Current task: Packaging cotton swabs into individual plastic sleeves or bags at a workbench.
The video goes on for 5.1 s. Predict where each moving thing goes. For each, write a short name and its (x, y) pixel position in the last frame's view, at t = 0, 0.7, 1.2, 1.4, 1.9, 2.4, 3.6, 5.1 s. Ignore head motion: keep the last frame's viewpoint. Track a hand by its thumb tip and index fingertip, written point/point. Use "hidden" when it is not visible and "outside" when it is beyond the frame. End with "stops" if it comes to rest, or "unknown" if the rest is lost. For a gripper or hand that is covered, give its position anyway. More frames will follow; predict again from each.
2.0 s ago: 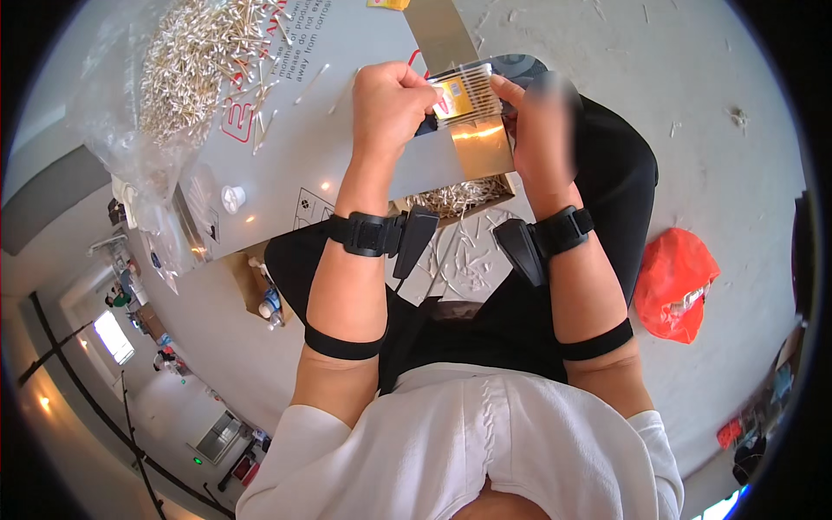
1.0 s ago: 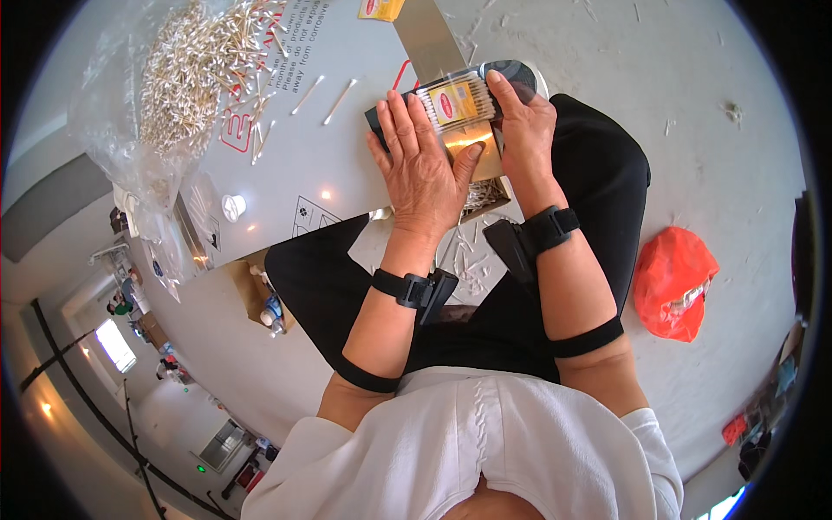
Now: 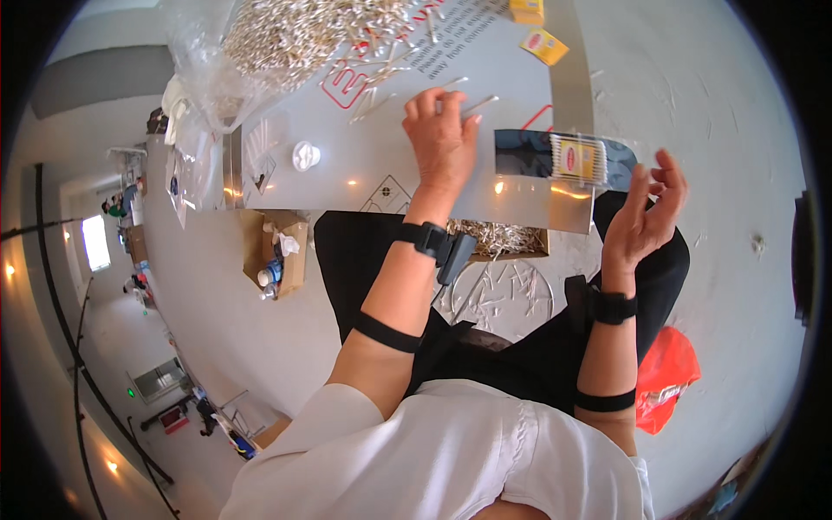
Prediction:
bunch of wooden cotton swabs: hidden hidden hidden hidden hidden hidden (395, 79) (466, 133)
single cotton swab: (478, 105) (462, 160) (462, 158) (459, 156) (461, 154) (461, 156) (448, 155) hidden
left hand: (473, 120)/(463, 99) (386, 117)/(371, 102) (415, 113)/(403, 104) (413, 107)/(407, 100) (444, 200)/(441, 197) (435, 110)/(429, 106) (401, 91)/(387, 71) (477, 169)/(455, 110)
right hand: (640, 163)/(658, 154) (487, 160)/(486, 153) (490, 158)/(491, 153) (488, 158)/(489, 153) (491, 154)/(491, 149) (491, 158)/(491, 153) (480, 162)/(479, 159) (513, 161)/(502, 141)

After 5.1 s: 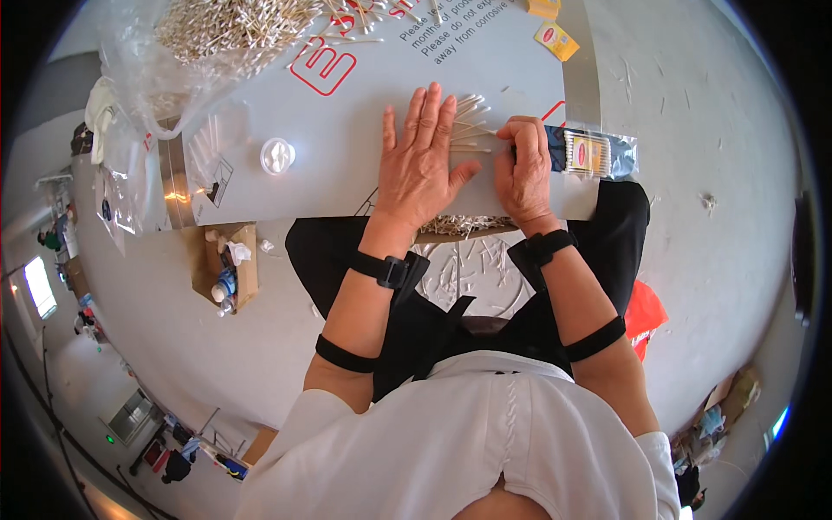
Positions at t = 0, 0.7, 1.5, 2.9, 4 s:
bunch of wooden cotton swabs: (465, 123) (457, 120) (464, 124) (470, 137) (465, 141)
left hand: (477, 161)/(455, 99) (423, 99)/(425, 95) (437, 99)/(440, 98) (471, 158)/(456, 106) (451, 219)/(450, 214)
right hand: (512, 151)/(505, 133) (505, 144)/(502, 131) (502, 139)/(503, 131) (531, 122)/(523, 99) (517, 146)/(519, 141)

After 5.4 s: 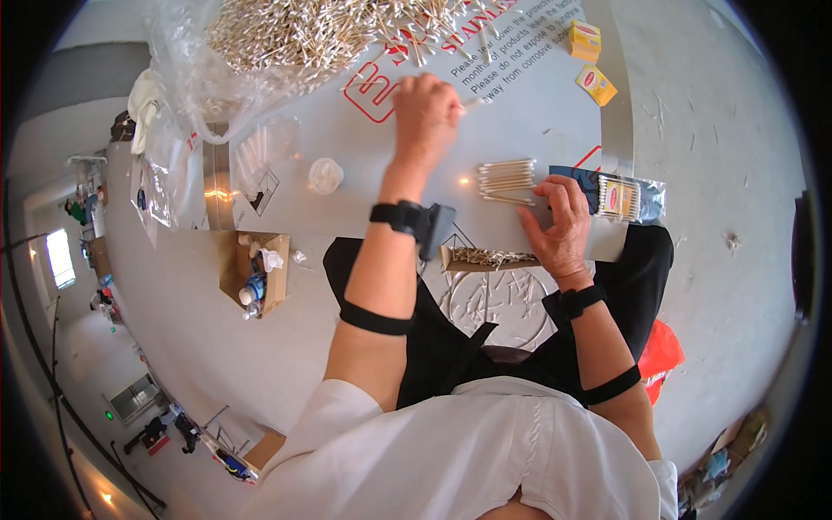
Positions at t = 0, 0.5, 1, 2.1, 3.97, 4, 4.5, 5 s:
bunch of wooden cotton swabs: (507, 179) (507, 179) (507, 179) (507, 179) (527, 178) stops
left hand: (458, 111)/(454, 106) (366, 83)/(361, 66) (444, 100)/(443, 96) (486, 233)/(482, 227) (492, 148)/(484, 117) (489, 147)/(481, 117) (522, 186)/(504, 133) (514, 203)/(511, 150)
right hand: (526, 211)/(539, 191) (526, 213)/(539, 192) (527, 209)/(539, 192) (529, 204)/(541, 190) (571, 146)/(563, 120) (572, 143)/(564, 117) (558, 181)/(573, 149) (546, 205)/(559, 163)

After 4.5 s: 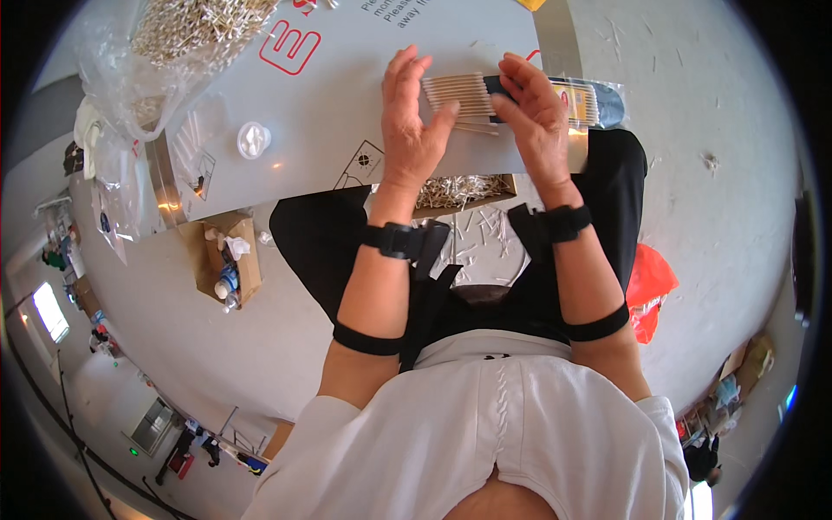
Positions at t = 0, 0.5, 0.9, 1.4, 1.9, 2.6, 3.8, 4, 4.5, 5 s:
bunch of wooden cotton swabs: (458, 99) (464, 99) (461, 98) (473, 97) (468, 95) (478, 94) hidden hidden hidden hidden
left hand: (459, 105)/(426, 53) (456, 128)/(440, 71) (435, 119)/(380, 79) (437, 67)/(418, 37) (457, 118)/(422, 69) (496, 139)/(465, 76) unknown
right hand: (497, 92)/(508, 58) (492, 124)/(497, 76) (513, 91)/(521, 66) (515, 67)/(501, 43) (524, 105)/(520, 95) (512, 120)/(509, 113) (503, 116)/(504, 109) (503, 116)/(503, 108) (501, 115)/(503, 112) (499, 110)/(497, 93)

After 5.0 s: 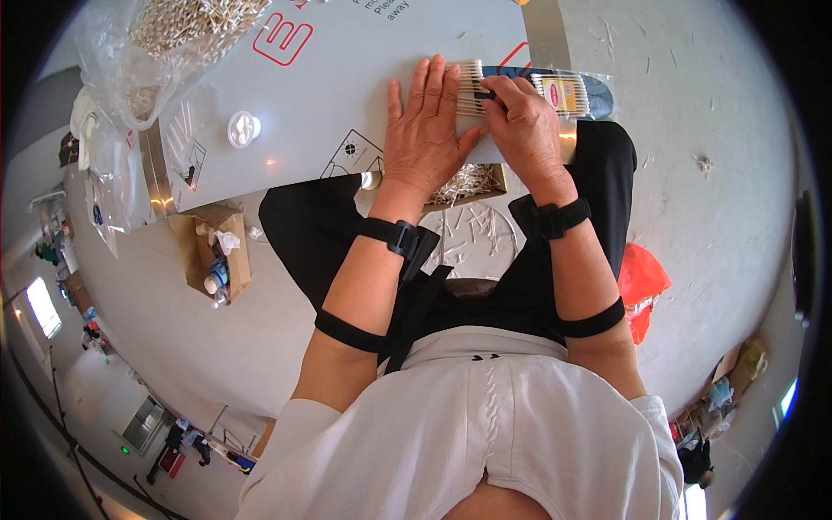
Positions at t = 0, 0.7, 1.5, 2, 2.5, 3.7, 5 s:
dark blue flat guide strip: (539, 90) (539, 90) (539, 90) (539, 90) (539, 90) (551, 93) (555, 96)
bunch of wooden cotton swabs: hidden hidden hidden hidden (467, 91) hidden (530, 90)
right hand: (488, 101)/(486, 85) (486, 94)/(483, 80) (500, 55)/(480, 48) (505, 66)/(476, 46) (498, 83)/(475, 52) (533, 120)/(561, 67) (553, 108)/(586, 70)

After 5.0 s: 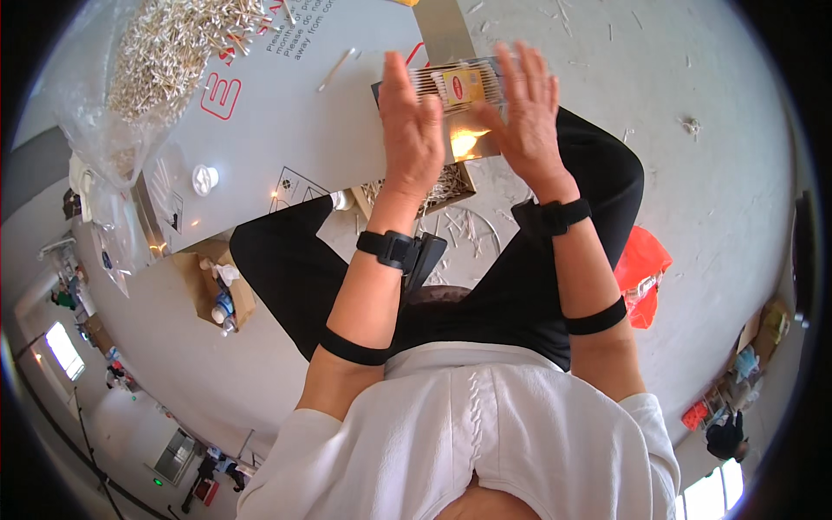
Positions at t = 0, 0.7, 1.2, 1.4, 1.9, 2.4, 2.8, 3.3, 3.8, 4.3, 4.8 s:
bunch of wooden cotton swabs: (429, 90) (427, 89) (431, 89) (434, 89) (433, 89) (437, 90) (459, 86) (476, 84) stops
single cotton swab: (337, 69) (337, 69) (337, 69) (337, 69) (337, 69) (337, 69) (337, 69) (337, 69) (337, 69) (322, 110) hidden
small handful of cotton swabs: hidden hidden hidden hidden hidden hidden hidden hidden hidden (243, 25) (318, 92)
left hand: (439, 96)/(393, 54) (440, 119)/(407, 59) (374, 68)/(364, 39) (390, 68)/(382, 39) (380, 72)/(376, 43) (386, 71)/(382, 42) (416, 68)/(411, 36) (376, 85)/(351, 67) (275, 80)/(265, 71) (255, 40)/(250, 32) (269, 94)/(250, 86)
right hand: (476, 99)/(499, 50) (489, 72)/(488, 76) (511, 58)/(486, 68) (503, 62)/(485, 71) (500, 64)/(479, 65) (499, 64)/(481, 67) (499, 63)/(480, 69) (552, 73)/(560, 68) (387, 76)/(371, 54) (356, 110)/(353, 102) (360, 112)/(356, 106)

